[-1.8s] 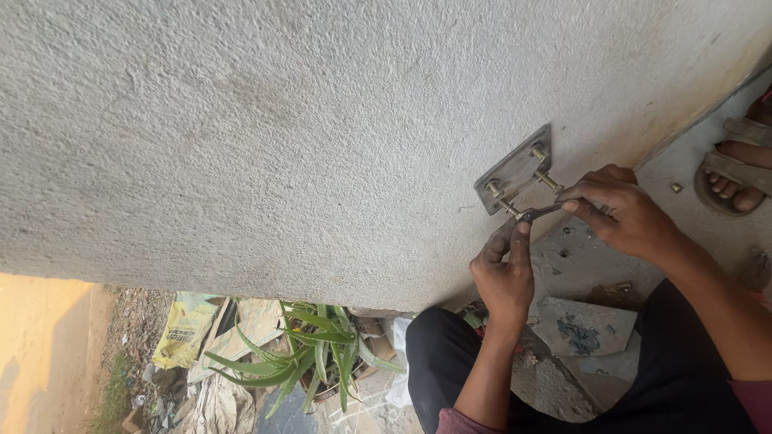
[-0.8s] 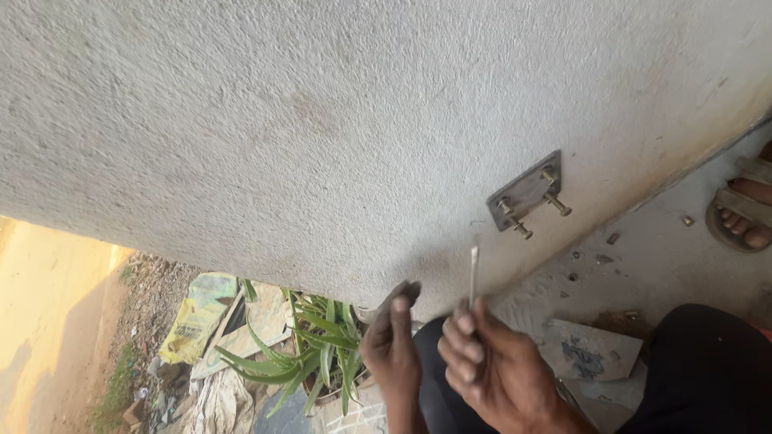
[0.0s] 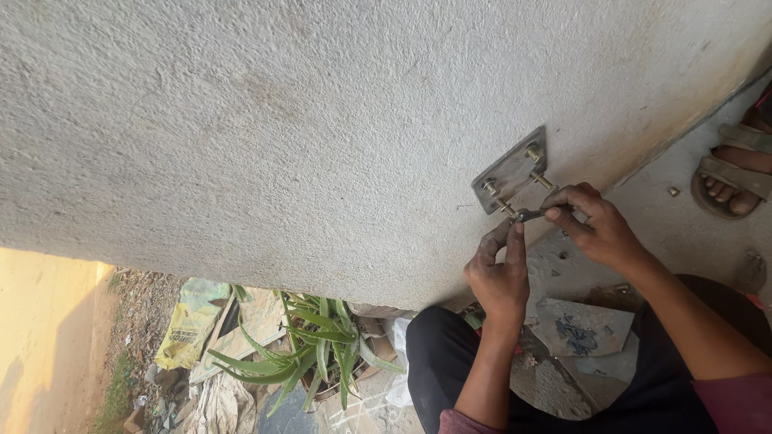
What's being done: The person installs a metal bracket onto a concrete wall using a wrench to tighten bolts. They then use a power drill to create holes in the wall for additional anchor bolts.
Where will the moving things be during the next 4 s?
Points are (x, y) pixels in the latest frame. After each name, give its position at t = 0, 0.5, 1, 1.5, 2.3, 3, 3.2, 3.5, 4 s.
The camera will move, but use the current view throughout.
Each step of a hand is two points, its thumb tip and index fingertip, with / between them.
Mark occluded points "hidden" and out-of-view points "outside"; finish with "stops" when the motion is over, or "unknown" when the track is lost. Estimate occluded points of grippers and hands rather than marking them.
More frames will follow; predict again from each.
open-ended steel wrench: (545, 212) (549, 219) (489, 239) (572, 251) (553, 216) (494, 245) (455, 238) (547, 260) (555, 219)
hex-head anchor bolt: (508, 209) (512, 213) (498, 222) (508, 221) (512, 216) (505, 222) (502, 217) (502, 217) (513, 213)
left hand: (517, 229)/(508, 224) (518, 229)/(510, 224) (388, 309)/(396, 291) (521, 252)/(514, 235) (521, 235)/(517, 233) (415, 301)/(411, 286) (380, 308)/(379, 291) (489, 264)/(484, 246) (525, 233)/(518, 226)
right hand: (549, 222)/(551, 215) (549, 226)/(548, 218) (482, 241)/(474, 254) (583, 253)/(581, 253) (562, 222)/(560, 214) (484, 242)/(482, 246) (459, 259)/(447, 278) (552, 269)/(550, 267) (564, 224)/(563, 219)

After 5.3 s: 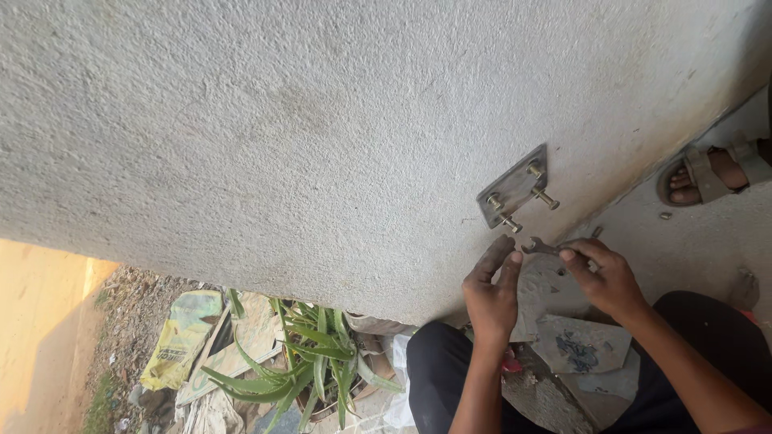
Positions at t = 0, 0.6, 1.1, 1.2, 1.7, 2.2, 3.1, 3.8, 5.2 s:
open-ended steel wrench: (557, 251) (542, 242) (528, 250) (509, 255) (526, 279) (540, 231) (539, 230) (543, 231) (555, 220)
hex-head anchor bolt: (510, 223) (511, 227) (516, 229) (512, 225) (497, 232) (504, 227) (503, 231) (504, 231) (515, 222)
left hand: (515, 254)/(505, 239) (516, 242)/(509, 236) (498, 262)/(493, 254) (452, 292)/(452, 279) (473, 281)/(467, 268) (516, 249)/(509, 244) (513, 248)/(511, 242) (515, 245)/(510, 242) (526, 238)/(522, 232)
right hand: (567, 253)/(565, 250) (540, 243)/(534, 245) (532, 244)/(522, 259) (509, 267)/(500, 274) (527, 282)/(521, 299) (554, 233)/(554, 224) (555, 234)/(564, 220) (546, 232)/(573, 227) (566, 224)/(566, 213)

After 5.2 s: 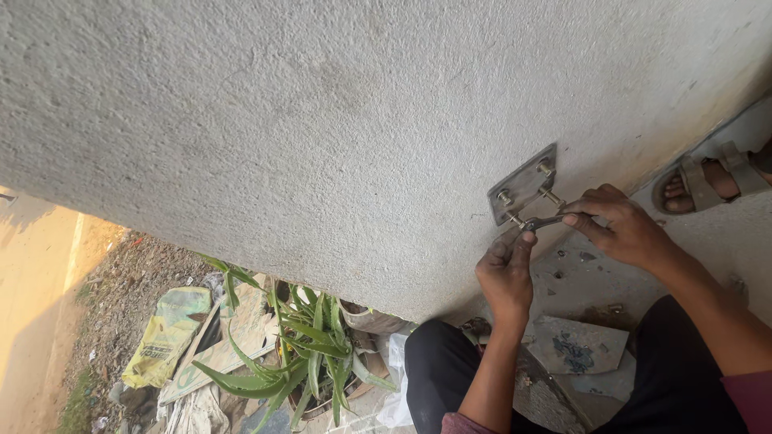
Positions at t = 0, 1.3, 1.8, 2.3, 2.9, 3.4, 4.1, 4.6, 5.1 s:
open-ended steel wrench: (555, 219) (558, 265) (548, 234) (550, 228) (553, 235) (530, 252) (572, 241) (558, 221) (560, 224)
hex-head anchor bolt: (516, 221) (514, 225) (518, 226) (522, 224) (526, 230) (529, 234) (524, 218) (521, 219) (526, 224)
left hand: (528, 236)/(523, 230) (519, 271)/(509, 255) (532, 241)/(529, 238) (531, 239)/(524, 234) (531, 241)/(525, 238) (481, 300)/(476, 289) (537, 246)/(524, 233) (535, 236)/(527, 232) (537, 239)/(528, 232)
right hand: (567, 223)/(566, 213) (565, 273)/(564, 274) (557, 234)/(555, 228) (555, 235)/(553, 229) (551, 241)/(554, 236) (532, 247)/(509, 269) (578, 245)/(576, 237) (567, 225)/(566, 217) (569, 222)/(587, 219)

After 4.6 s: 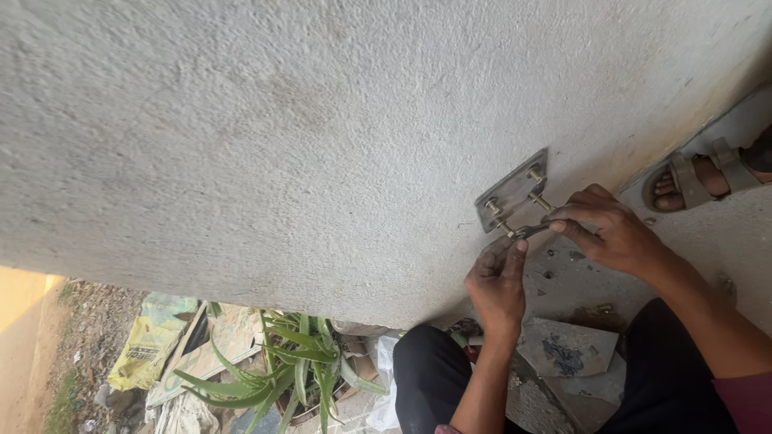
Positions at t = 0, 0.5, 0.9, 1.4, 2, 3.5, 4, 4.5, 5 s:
open-ended steel wrench: (543, 227) (545, 229) (526, 240) (546, 259) (536, 235) (470, 320) (536, 240) (525, 245) (501, 246)
hex-head anchor bolt: (504, 227) (510, 231) (529, 221) (500, 221) (501, 229) (493, 245) (500, 231) (501, 234) (510, 226)
left hand: (518, 246)/(510, 239) (521, 247)/(512, 239) (424, 318)/(420, 300) (508, 273)/(500, 257) (512, 249)/(508, 244) (426, 317)/(421, 297) (513, 251)/(512, 246) (513, 246)/(504, 239) (426, 384)/(412, 362)
right hand: (552, 231)/(551, 223) (554, 228)/(572, 224) (516, 256)/(493, 276) (548, 269)/(549, 264) (539, 243)/(537, 233) (473, 319)/(467, 329) (537, 247)/(541, 243) (527, 241)/(527, 246) (496, 263)/(471, 286)

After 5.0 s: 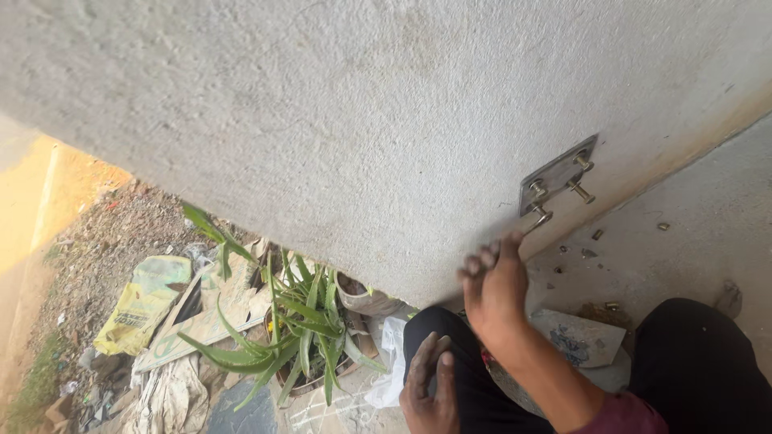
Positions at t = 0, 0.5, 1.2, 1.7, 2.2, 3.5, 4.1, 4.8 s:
open-ended steel wrench: (531, 229) (531, 265) (557, 220) (529, 238) (524, 281) (538, 246) (557, 257) (561, 221)
hex-head anchor bolt: (540, 212) (535, 194) (526, 215) (534, 217) (529, 210) (543, 227) (526, 212) (529, 219)
left hand: (446, 353)/(432, 333) (480, 281)/(474, 264) (537, 231)/(529, 222) (495, 269)/(480, 252) (495, 274)/(491, 256) (496, 288)/(489, 272) (534, 262)/(534, 245) (535, 232)/(535, 229)
right hand: (523, 245)/(497, 265) (531, 278)/(525, 268) (561, 228)/(559, 213) (530, 234)/(509, 254) (529, 287)/(525, 285) (513, 259)/(498, 273) (563, 266)/(560, 259) (573, 231)/(577, 217)

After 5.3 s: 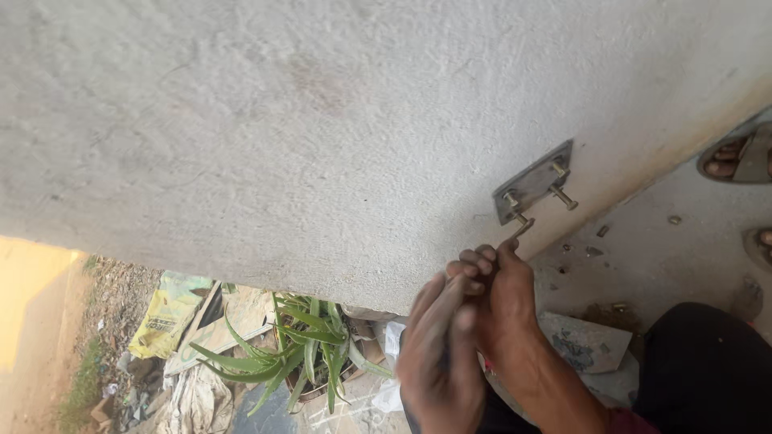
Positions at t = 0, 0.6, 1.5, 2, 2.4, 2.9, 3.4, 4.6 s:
open-ended steel wrench: (515, 235) (552, 238) (550, 215) (559, 223) (566, 229) (576, 237) (552, 220) (727, 280)
left hand: (457, 319)/(454, 294) (529, 255)/(521, 240) (528, 234)/(521, 230) (487, 120)/(481, 127) (479, 122)/(475, 123) (520, 232)/(513, 221) (518, 234)/(514, 234) (506, 207)/(503, 204)
right hand: (505, 260)/(485, 267) (565, 245)/(570, 238) (562, 223)/(569, 213) (533, 112)/(536, 119) (542, 107)/(541, 120) (588, 236)/(587, 228) (562, 225)/(563, 216) (739, 287)/(739, 293)

